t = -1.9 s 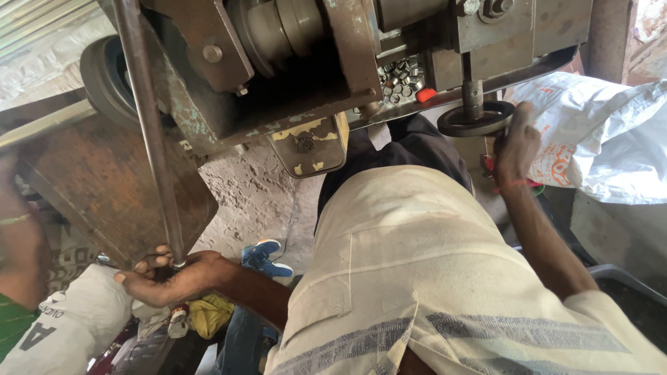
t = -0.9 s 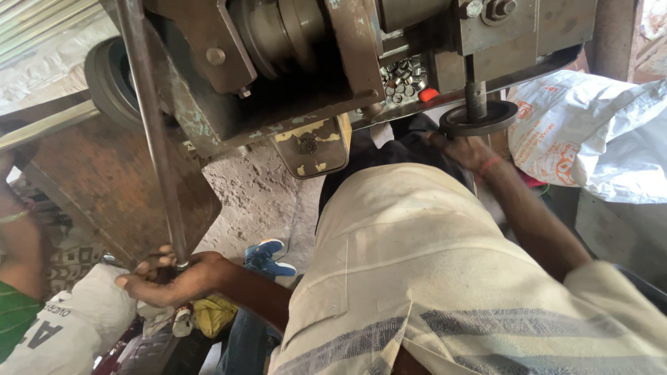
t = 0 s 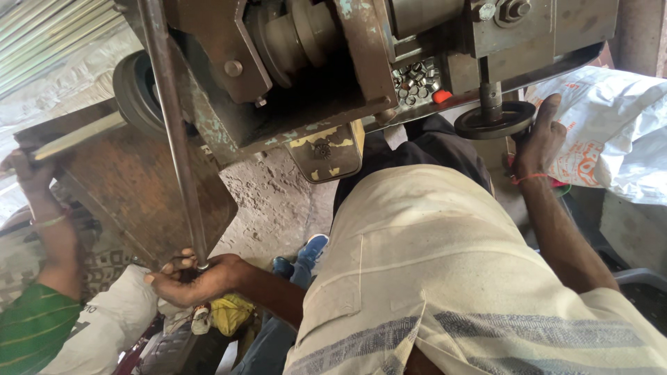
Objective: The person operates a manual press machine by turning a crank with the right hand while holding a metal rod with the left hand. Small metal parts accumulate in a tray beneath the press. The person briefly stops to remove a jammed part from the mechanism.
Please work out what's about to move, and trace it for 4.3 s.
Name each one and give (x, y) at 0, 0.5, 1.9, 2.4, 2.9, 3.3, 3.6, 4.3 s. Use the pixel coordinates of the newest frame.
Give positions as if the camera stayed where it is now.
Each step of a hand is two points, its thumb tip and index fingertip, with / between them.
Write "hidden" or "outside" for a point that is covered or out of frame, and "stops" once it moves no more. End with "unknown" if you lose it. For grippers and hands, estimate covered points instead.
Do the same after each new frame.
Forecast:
left hand: (150, 284)/(175, 270) (149, 283)/(171, 269) (146, 285)/(167, 267) (147, 283)/(163, 267) (148, 279)/(160, 265) (196, 260)/(173, 278) (170, 283)/(153, 274) (145, 285)/(164, 270)
right hand: (555, 102)/(514, 120) (472, 128)/(470, 138) (489, 125)/(478, 138) (555, 94)/(512, 118) (487, 130)/(487, 131) (478, 134)/(478, 130) (457, 144)/(457, 138) (533, 115)/(502, 132)

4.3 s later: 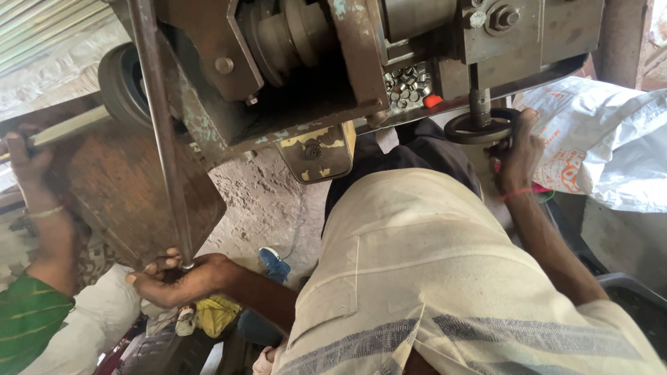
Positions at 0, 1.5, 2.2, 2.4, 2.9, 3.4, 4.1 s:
left hand: (133, 285)/(153, 269) (176, 260)/(154, 278) (134, 288)/(154, 268) (138, 287)/(156, 264) stops
right hand: (525, 118)/(495, 134) (479, 134)/(476, 129) (501, 120)/(478, 135) (548, 108)/(506, 122) (528, 117)/(500, 146) (481, 146)/(474, 151) (495, 131)/(485, 123)

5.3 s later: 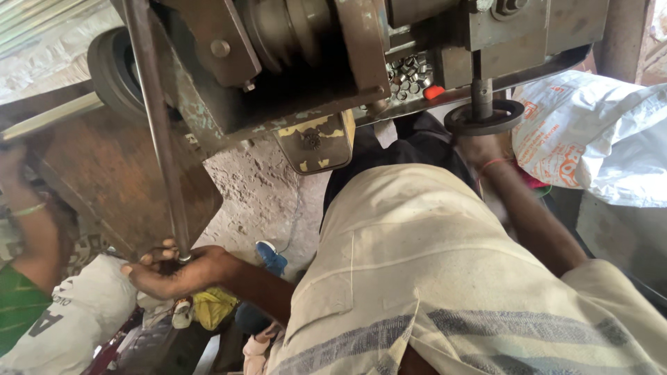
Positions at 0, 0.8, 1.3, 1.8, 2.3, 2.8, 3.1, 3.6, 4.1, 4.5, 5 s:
left hand: (135, 276)/(143, 257) (133, 283)/(149, 264) (136, 283)/(148, 263) (142, 286)/(137, 263) (138, 280)/(137, 257) (186, 253)/(161, 277) (138, 278)/(139, 260) (131, 278)/(152, 261) (141, 283)/(139, 256) (134, 276)/(146, 257) (179, 261)/(156, 276)
right hand: (458, 130)/(456, 125) (461, 143)/(456, 130) (503, 117)/(482, 125) (546, 94)/(507, 124) (462, 131)/(461, 134) (480, 129)/(480, 123) (470, 139)/(464, 128) (506, 115)/(483, 130) (552, 91)/(510, 116) (451, 129)/(453, 131) (478, 132)/(477, 124)

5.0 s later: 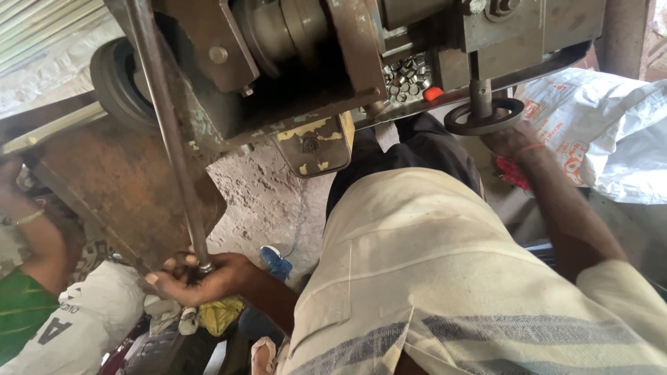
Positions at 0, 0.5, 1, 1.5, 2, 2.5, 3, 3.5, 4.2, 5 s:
left hand: (183, 262)/(160, 277) (138, 283)/(157, 264) (138, 278)/(151, 258) (146, 282)/(153, 261) (140, 280)/(152, 260) (129, 281)/(157, 264) (133, 280)/(153, 265) (135, 278)/(154, 264) (143, 278)/(148, 261) (137, 279)/(141, 261)
right hand: (481, 132)/(481, 124) (498, 121)/(494, 109) (553, 99)/(510, 114) (518, 115)/(495, 142) (474, 153)/(470, 154) (459, 143)/(452, 140) (503, 115)/(485, 133) (556, 94)/(519, 134) (462, 150)/(457, 144) (457, 137)/(456, 130)

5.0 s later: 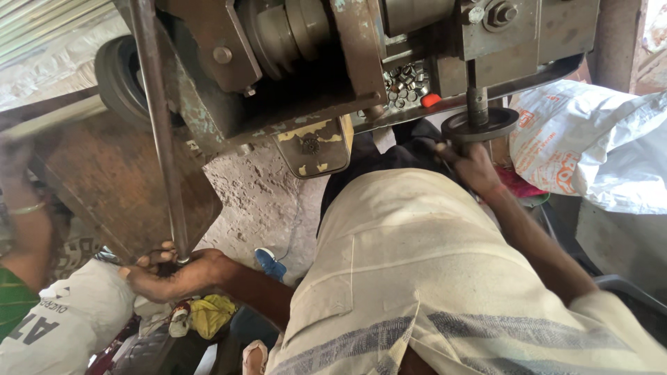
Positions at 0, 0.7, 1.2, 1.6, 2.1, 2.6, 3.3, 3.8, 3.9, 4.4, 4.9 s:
black crank handwheel: (479, 124) (484, 118) (488, 131) (485, 114) (486, 118) (489, 117) (483, 110) (485, 116) stops
long steel lever rod: (159, 114) (158, 111) (183, 113) (179, 114) (170, 108) (170, 107) (163, 102) (173, 108) (168, 107) stops
left hand: (130, 278)/(135, 260) (131, 274)/(141, 262) (170, 254)/(150, 264) (183, 255)/(161, 273) (136, 267)/(153, 250) (140, 271)/(147, 252) (162, 259)/(144, 255) (169, 256)/(146, 268) (137, 273)/(141, 255) (152, 264)/(133, 260) (153, 265)/(138, 256)
right hand: (451, 141)/(450, 134) (542, 108)/(508, 139) (501, 141)/(495, 149) (481, 123)/(479, 118) (474, 129)/(478, 121) (547, 96)/(502, 112) (502, 119)/(497, 126) (472, 130)/(471, 124) (458, 145)/(457, 138) (471, 128)/(459, 138) (547, 101)/(504, 117)

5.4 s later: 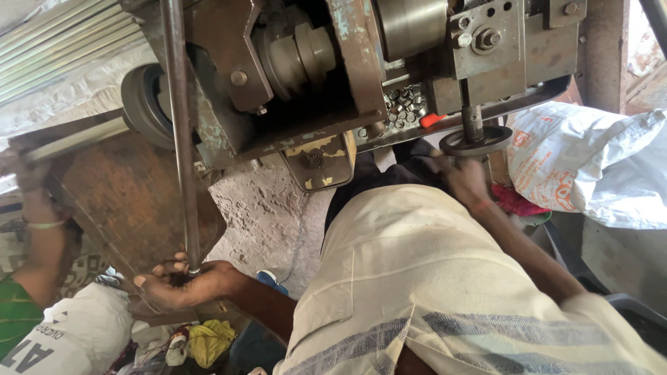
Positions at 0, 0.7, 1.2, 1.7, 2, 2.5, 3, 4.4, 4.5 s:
left hand: (145, 282)/(149, 267) (177, 264)/(158, 282) (135, 287)/(145, 268) (142, 285)/(144, 269) (137, 291)/(151, 272) (164, 272)/(144, 276) (140, 289)/(129, 277) (139, 288)/(142, 269) (135, 287)/(149, 269)
right hand: (449, 155)/(451, 161) (462, 151)/(462, 143) (455, 163)/(450, 160) (528, 129)/(491, 146) (530, 126)/(499, 151) (485, 157)/(479, 157) (453, 158)/(452, 152) (516, 137)/(488, 161) (467, 152)/(461, 168)

